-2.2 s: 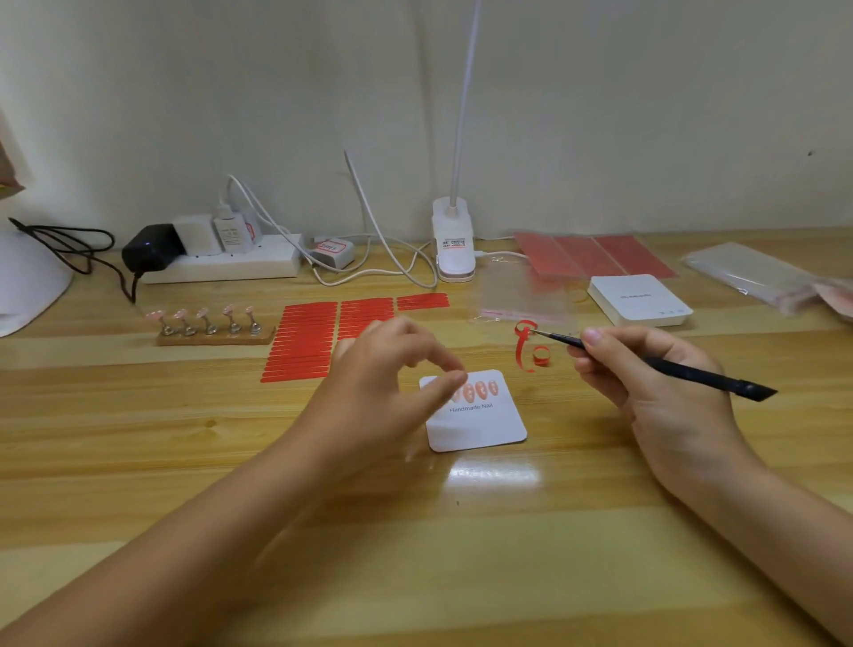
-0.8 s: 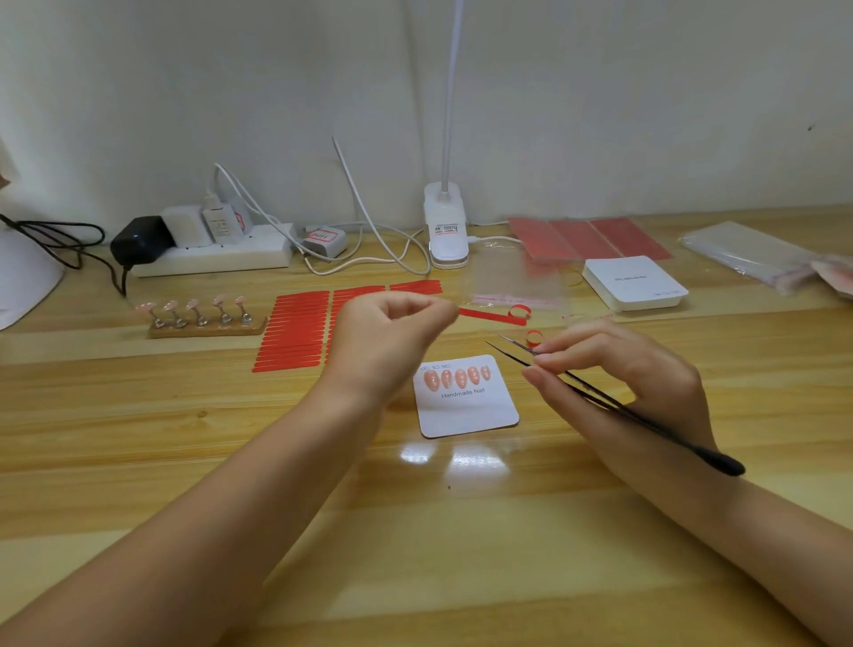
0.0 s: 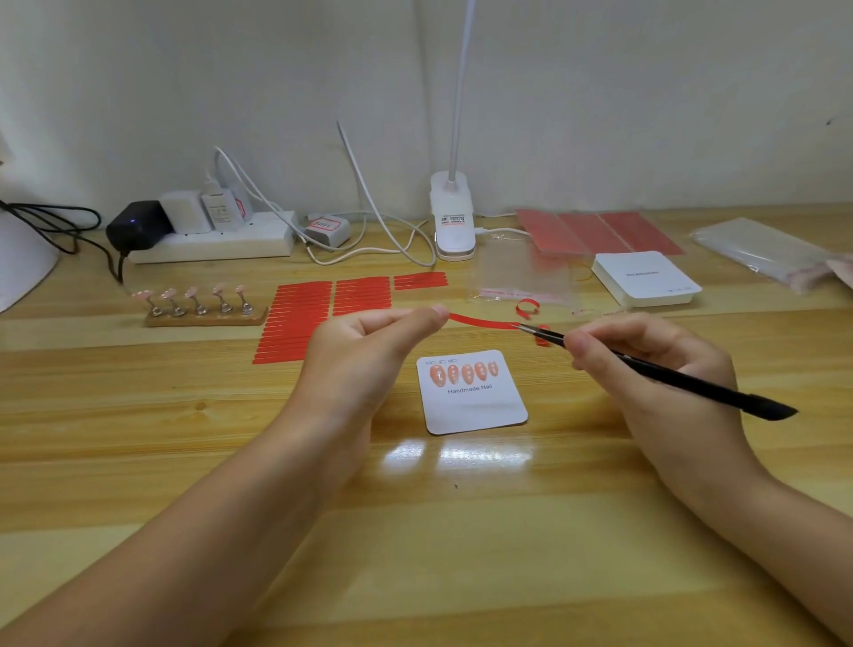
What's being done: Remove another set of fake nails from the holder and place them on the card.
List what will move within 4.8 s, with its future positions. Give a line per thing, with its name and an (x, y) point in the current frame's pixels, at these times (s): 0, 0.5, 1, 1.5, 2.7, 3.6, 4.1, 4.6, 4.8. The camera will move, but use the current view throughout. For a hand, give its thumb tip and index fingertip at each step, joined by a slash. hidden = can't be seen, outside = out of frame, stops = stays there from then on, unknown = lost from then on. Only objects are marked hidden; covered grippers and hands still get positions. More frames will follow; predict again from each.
black tweezers: (660, 374) (667, 370) (656, 372) (664, 369) (648, 397) (652, 409) (650, 441) (673, 412) (674, 404)
red adhesive tape strip: (484, 323) (483, 332) (478, 329) (480, 337) (477, 400) stops
left hand: (451, 305)/(447, 325) (449, 313)/(441, 326) (447, 310)/(435, 321) (441, 323)/(436, 335) (446, 400)/(450, 402) (455, 404)/(457, 404) (447, 407)/(440, 415) stops
right hand: (580, 343)/(567, 346) (586, 334)/(577, 330) (578, 342)/(575, 343) (580, 334)/(581, 328) (542, 384)/(563, 388) (546, 395)/(560, 397) (535, 416)/(541, 420) (558, 394)/(581, 397) (550, 370)/(586, 378)

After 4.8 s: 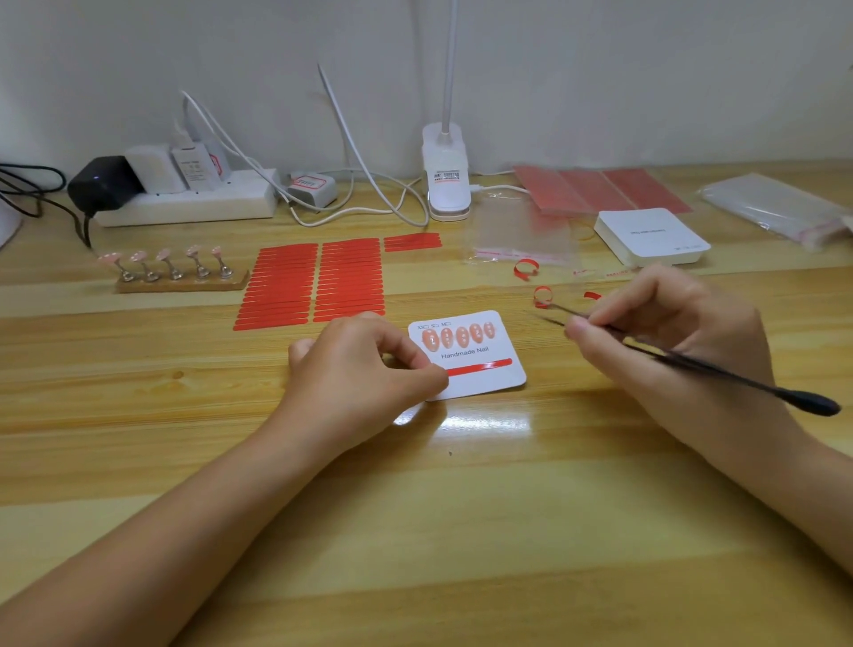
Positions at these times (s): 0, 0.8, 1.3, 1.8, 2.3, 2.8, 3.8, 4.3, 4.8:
black tweezers: (686, 363) (585, 461) (633, 444) (602, 464) (603, 458) (595, 461) stops
red adhesive tape strip: (477, 368) (473, 372) (474, 373) (454, 367) (463, 377) (484, 371) (464, 363) (462, 360) (467, 356)
left hand: (442, 373)/(431, 383) (437, 369)/(431, 386) (435, 366)/(438, 376) (410, 339)/(416, 360) (412, 371)/(412, 350) (474, 399)/(457, 404) (480, 407)/(469, 386) (445, 368)/(431, 372) (479, 386)/(480, 372)
right hand: (552, 330)/(591, 337) (548, 408)/(553, 423) (541, 370)/(571, 393) (550, 411)/(561, 422) (566, 420)/(572, 421) (553, 410)/(566, 419) (552, 411)/(562, 420) (547, 403)/(560, 413) (532, 393)/(558, 405)

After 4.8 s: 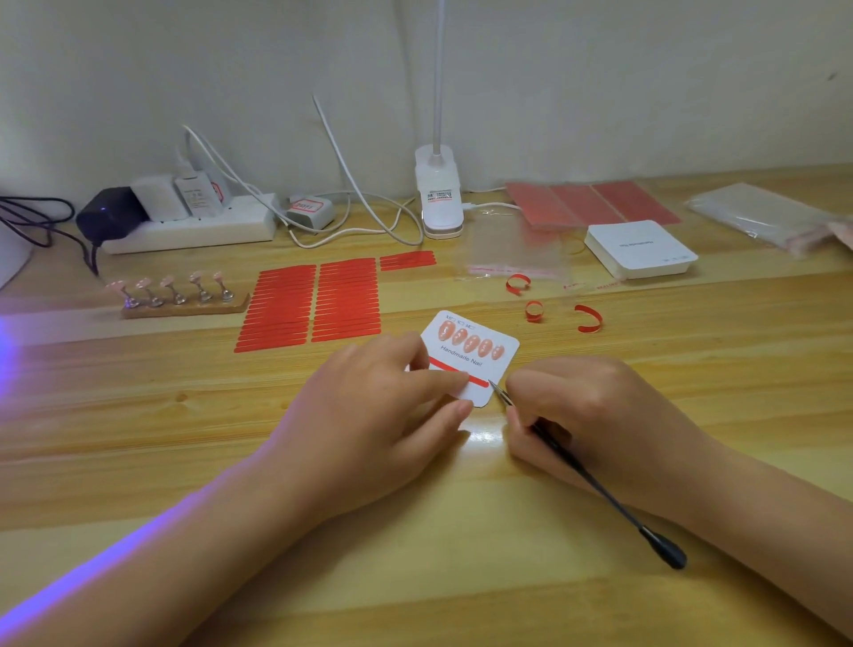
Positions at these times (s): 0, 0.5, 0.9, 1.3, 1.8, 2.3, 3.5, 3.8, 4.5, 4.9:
black tweezers: (584, 474) (616, 429) (582, 416) (599, 406) (609, 357) (571, 383) (574, 389) (565, 396) (562, 406) (567, 403)
white nail display card: (462, 358) (461, 362) (466, 360) (473, 363) (454, 350) stops
left hand: (470, 402)/(473, 387) (426, 374)/(406, 384) (440, 389)/(424, 407) (449, 411)/(450, 407) (437, 423)/(446, 393) (434, 417)/(445, 390) stops
right hand: (524, 407)/(546, 419) (515, 372)/(542, 386) (493, 374)/(490, 370) (503, 362)/(501, 355) (493, 347)/(504, 343) (463, 390)/(482, 387) (469, 374)/(492, 379) (465, 381)/(480, 385) (466, 385)/(478, 390) (473, 378)/(478, 380)

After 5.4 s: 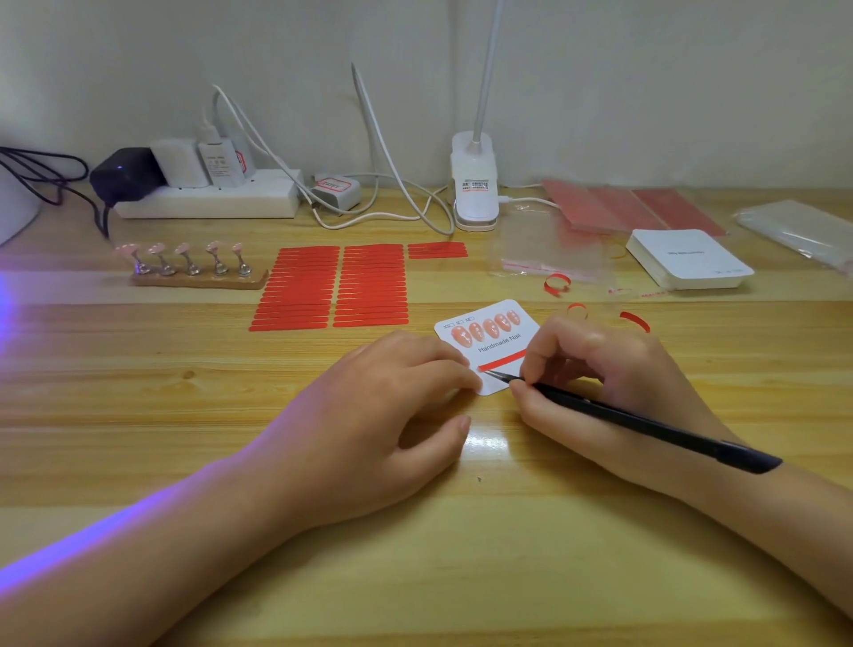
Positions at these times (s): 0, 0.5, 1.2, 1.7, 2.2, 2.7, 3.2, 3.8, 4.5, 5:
black tweezers: (632, 422) (621, 422) (662, 399) (737, 353) (808, 310) (790, 290) (831, 233) (748, 337) (636, 403) (630, 433)
white nail display card: (490, 345) (490, 346) (493, 347) (494, 344) (495, 345) (498, 347) (495, 347) (495, 347) (493, 361) (493, 383)
red adhesive tape strip: (503, 360) (499, 362) (518, 351) (554, 322) (648, 243) (631, 290) (722, 320) stops
wooden nail holder: (199, 279) (199, 279) (199, 279) (199, 279) (199, 279) (199, 279) (199, 279) (199, 279) (199, 236) (488, 297)
pink fake nail: (128, 248) (128, 248) (128, 248) (128, 248) (128, 248) (128, 248) (128, 248) (128, 248) (311, 258) (432, 265)
left hand: (471, 419)/(483, 389) (472, 420)/(484, 389) (471, 417)/(481, 393) (464, 412)/(467, 394) (459, 409)/(464, 390) (457, 404)/(466, 387) (453, 388)/(463, 355) (180, 294)/(123, 188) (170, 254)/(144, 195) (468, 300)/(462, 247)
right hand: (512, 386)/(529, 385) (509, 389)/(519, 385) (541, 349)/(558, 354) (594, 306)/(618, 304) (668, 240)/(710, 237) (647, 272)/(668, 271) (689, 213)/(715, 216) (628, 258)/(576, 308) (539, 363)/(530, 359) (534, 400)/(532, 380)

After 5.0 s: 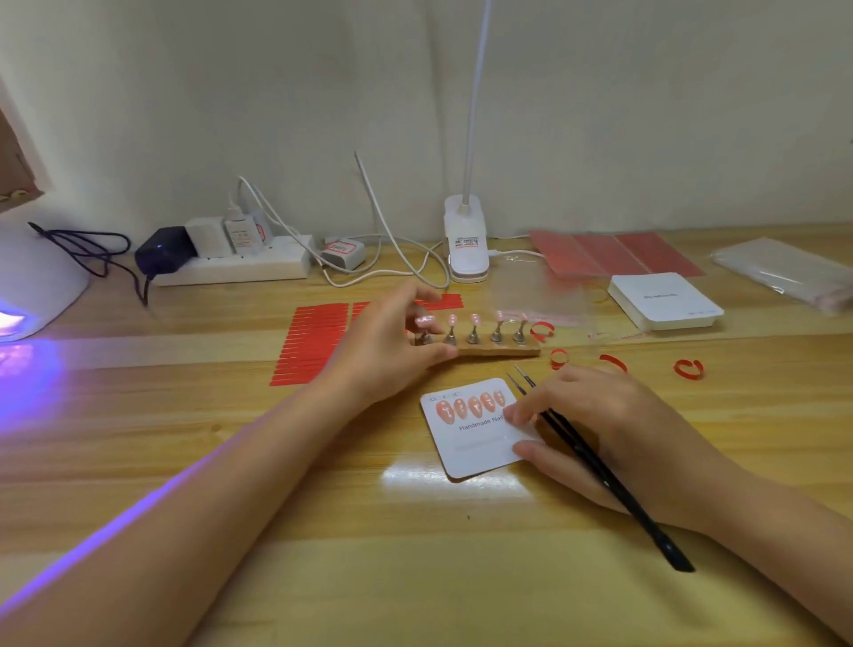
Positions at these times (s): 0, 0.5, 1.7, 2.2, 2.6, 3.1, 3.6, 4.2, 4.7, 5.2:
black tweezers: (600, 471) (581, 472) (548, 355) (509, 373) (518, 350) (530, 321) (568, 297) (612, 298) (592, 403) (575, 497)
white nail display card: (480, 427) (484, 411) (482, 414) (482, 414) (482, 414) (482, 414) (482, 414) (484, 418) (472, 408) (472, 409)
wooden nail holder: (476, 347) (476, 353) (466, 352) (445, 355) (447, 355) (473, 352) stops
pink fake nail: (424, 321) (424, 333) (425, 328) (425, 328) (429, 325) (434, 320) (456, 289) (468, 288) (456, 361) (445, 426)
left hand: (458, 350)/(450, 305) (446, 349)/(428, 328) (437, 339)/(439, 333) (438, 341)/(442, 341) (444, 340)/(441, 336) (444, 341)/(441, 339) (434, 337)/(431, 314) (443, 434)/(456, 421) (448, 439)/(449, 413) (447, 437)/(448, 413)
right hand: (513, 443)/(514, 424) (508, 453)/(513, 420) (459, 349)/(469, 326) (436, 351)/(449, 349) unknown

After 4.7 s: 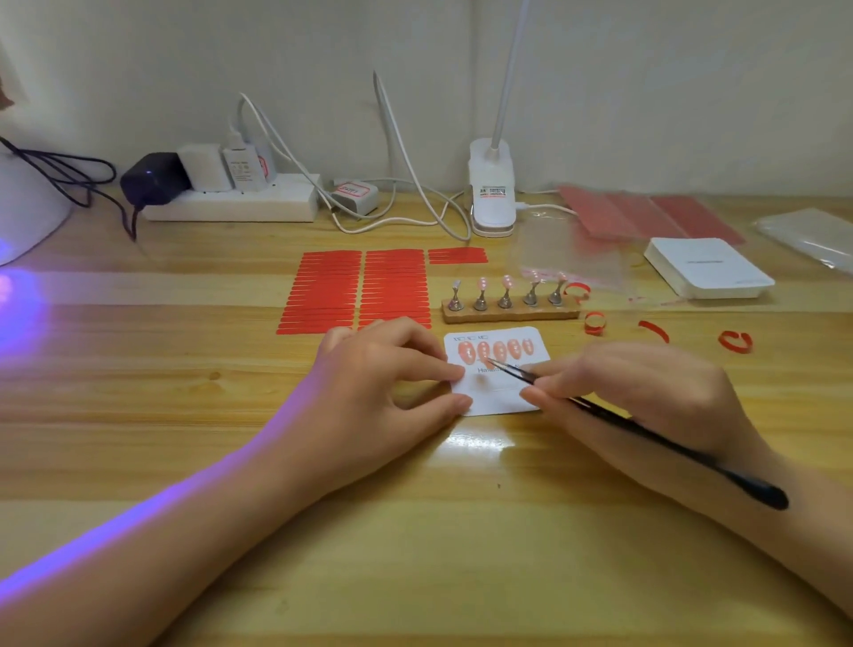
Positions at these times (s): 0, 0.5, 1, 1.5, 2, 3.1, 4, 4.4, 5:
black tweezers: (661, 368) (624, 471) (630, 483) (632, 420) (633, 353) (606, 352) (609, 352) (624, 360) (630, 417)
white nail display card: (500, 370) (501, 371) (503, 370) (503, 370) (523, 416) (520, 435) (520, 434) (518, 427) (502, 385)
pink fake nail: (492, 315) (473, 387) (476, 390) (477, 390) (478, 406) (472, 405) (477, 404) (474, 404) (467, 395)
left hand: (480, 400)/(478, 373) (479, 398)/(477, 373) (480, 398)/(481, 373) (481, 401)/(482, 375) (472, 381)/(512, 374) (481, 420)/(524, 389) (480, 420)/(522, 388) (487, 434)/(515, 388) (488, 404)/(470, 403)

